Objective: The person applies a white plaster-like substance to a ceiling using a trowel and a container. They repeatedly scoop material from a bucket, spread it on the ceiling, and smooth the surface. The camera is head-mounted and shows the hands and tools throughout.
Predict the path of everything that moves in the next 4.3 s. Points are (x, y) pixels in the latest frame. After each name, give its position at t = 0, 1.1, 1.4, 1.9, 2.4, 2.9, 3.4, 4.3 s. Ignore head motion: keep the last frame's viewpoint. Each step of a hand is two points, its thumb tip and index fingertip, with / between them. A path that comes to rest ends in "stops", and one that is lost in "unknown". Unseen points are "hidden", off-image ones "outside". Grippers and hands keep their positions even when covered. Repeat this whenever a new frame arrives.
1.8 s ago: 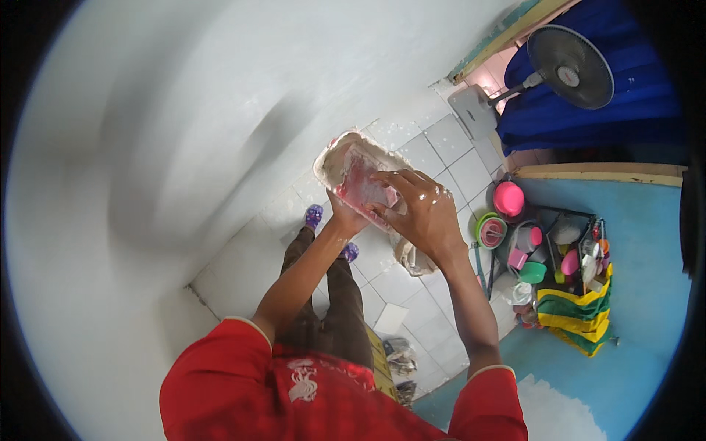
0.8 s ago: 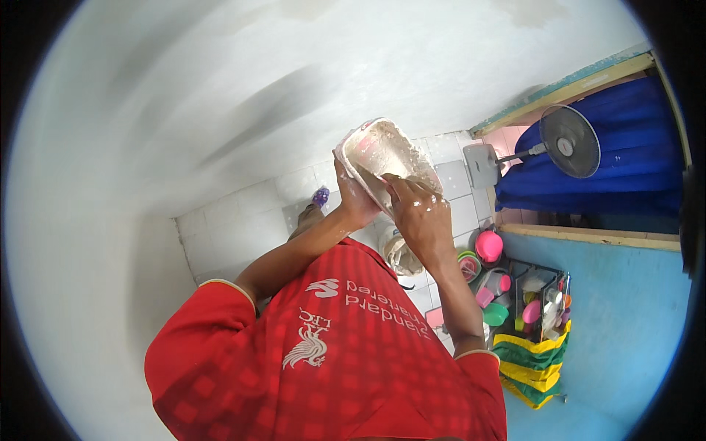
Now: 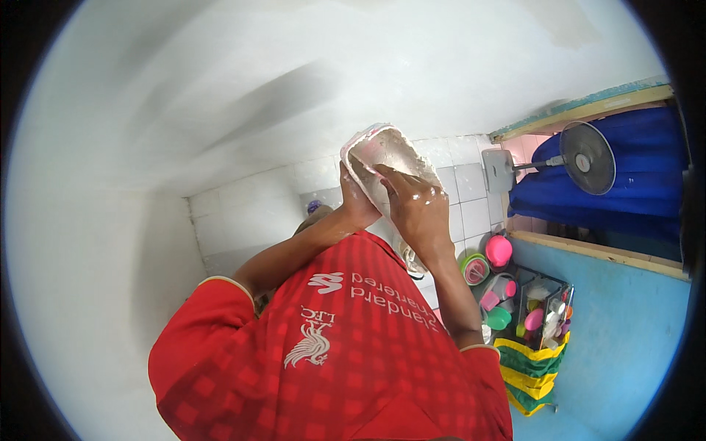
plaster-coated rectangular tub: (388, 168) (324, 145) (324, 145) (314, 147) (314, 147) (322, 139) (325, 142) (326, 148)
flat pink plastic scraper: (376, 178) (306, 161) (305, 164) (326, 140) (321, 138) (311, 146) (327, 162) (326, 163)
left hand: (352, 171)/(389, 149) (293, 154)/(326, 138) (297, 155)/(329, 136) (289, 135)/(319, 124) (290, 133)/(321, 124) (296, 141)/(326, 132) (285, 131)/(323, 122) (302, 139)/(330, 134)
right hand: (389, 183)/(382, 168) (323, 165)/(319, 154) (323, 170)/(321, 160) (339, 147)/(340, 135) (334, 148)/(337, 135) (325, 158)/(331, 148) (338, 175)/(342, 164) (337, 176)/(339, 165)

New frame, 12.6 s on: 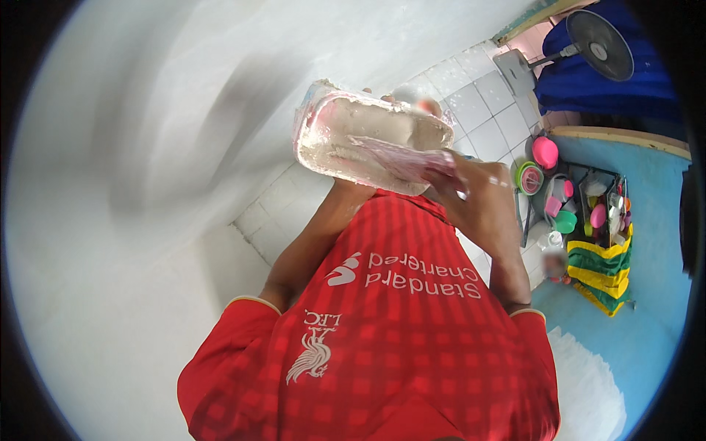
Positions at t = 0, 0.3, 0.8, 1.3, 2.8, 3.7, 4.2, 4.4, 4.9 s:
plaster-coated rectangular tub: (373, 137) (372, 139) (380, 137) (384, 134) (382, 136) (387, 141) (391, 145) (391, 146) (395, 157)
flat pink plastic scraper: (408, 162) (415, 160) (368, 172) (386, 158) (408, 190) (434, 154) (387, 173) (385, 195) (417, 202)
left hand: (334, 110)/(361, 91) (345, 112)/(372, 97) (349, 122)/(380, 107) (381, 133)/(397, 112) (342, 133)/(371, 108) (352, 137)/(370, 109) (402, 156)/(410, 100) (394, 167)/(409, 115) (381, 167)/(400, 125)
right hand: (432, 176)/(434, 161) (436, 181)/(438, 163) (395, 181)/(382, 159) (414, 161)/(410, 135) (437, 196)/(422, 180) (452, 171)/(446, 151) (413, 193)/(395, 165) (421, 206)/(392, 182) (434, 208)/(415, 186)

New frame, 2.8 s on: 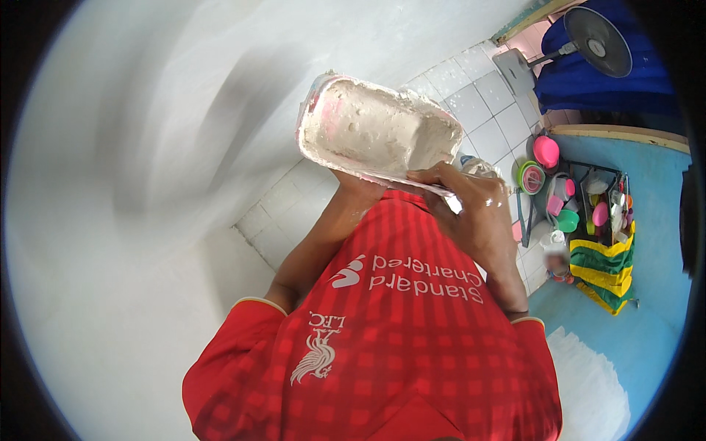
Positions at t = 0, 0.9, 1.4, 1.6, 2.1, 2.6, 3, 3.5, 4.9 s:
plaster-coated rectangular tub: (379, 133) (385, 139) (387, 140) (388, 141) (392, 153) (388, 147) (392, 147) (388, 146) (393, 151)
flat pink plastic scraper: (406, 185) (431, 149) (384, 169) (382, 190) (415, 197) (404, 183) (402, 182) (402, 189) (392, 190)
left hand: (339, 131)/(369, 106) (350, 134)/(367, 107) (398, 150)/(406, 96) (391, 161)/(405, 111) (378, 163)/(397, 122) (348, 139)/(363, 109) (360, 147)/(373, 115) (357, 146)/(365, 114) (389, 173)/(388, 127)
right hand: (435, 191)/(420, 175) (450, 166)/(444, 145) (411, 188)/(392, 160) (419, 202)/(389, 176) (433, 203)/(412, 181) (425, 202)/(416, 187) (420, 189)/(408, 171) (418, 194)/(408, 178) (419, 196)/(398, 180)

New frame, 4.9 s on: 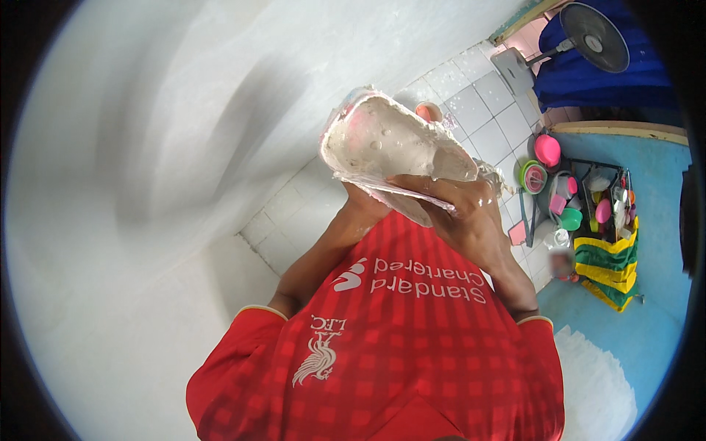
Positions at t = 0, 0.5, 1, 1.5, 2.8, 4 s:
plaster-coated rectangular tub: (395, 152) (390, 154) (394, 149) (387, 143) (388, 145) (372, 139)
flat pink plastic scraper: (395, 192) (400, 192) (401, 186) (385, 157) (378, 186) (353, 178)
left hand: (391, 175)/(389, 128) (387, 164)/(375, 125) (377, 148)/(382, 117) (363, 144)/(372, 117) (352, 131)/(386, 98) (278, 175)/(343, 84)
right hand: (422, 198)/(401, 181) (420, 196)/(406, 180) (425, 192)/(410, 175) (416, 172)/(404, 154) (428, 202)/(401, 183) (395, 200)/(366, 179)

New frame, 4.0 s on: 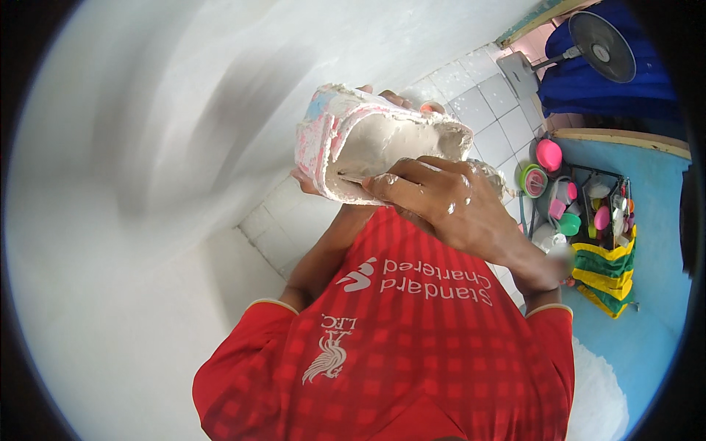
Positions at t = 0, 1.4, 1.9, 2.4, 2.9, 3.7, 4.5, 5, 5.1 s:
plaster-coated rectangular tub: (378, 143) (380, 153) (387, 133) (387, 143) (388, 133) (392, 105) (389, 125) (384, 123) (386, 119)
flat pink plastic scraper: (359, 181) (379, 179) (379, 163) (376, 177) (387, 167) (435, 157) (491, 109) (519, 108) (519, 113)
left hand: (286, 174)/(352, 89) (345, 121)/(381, 104) (352, 105)/(397, 88) (325, 136)/(368, 89) (310, 143)/(334, 86) (321, 100)/(375, 82) (369, 122)/(356, 92) (325, 110)/(357, 83) (317, 114)/(353, 75)
right hand: (398, 203)/(372, 183) (405, 200)/(390, 177) (412, 185)/(398, 161) (409, 191)/(395, 176) (409, 173)/(399, 153) (465, 185)/(450, 164) (519, 103)/(508, 108) (551, 107)/(537, 106) (546, 119)/(536, 114)

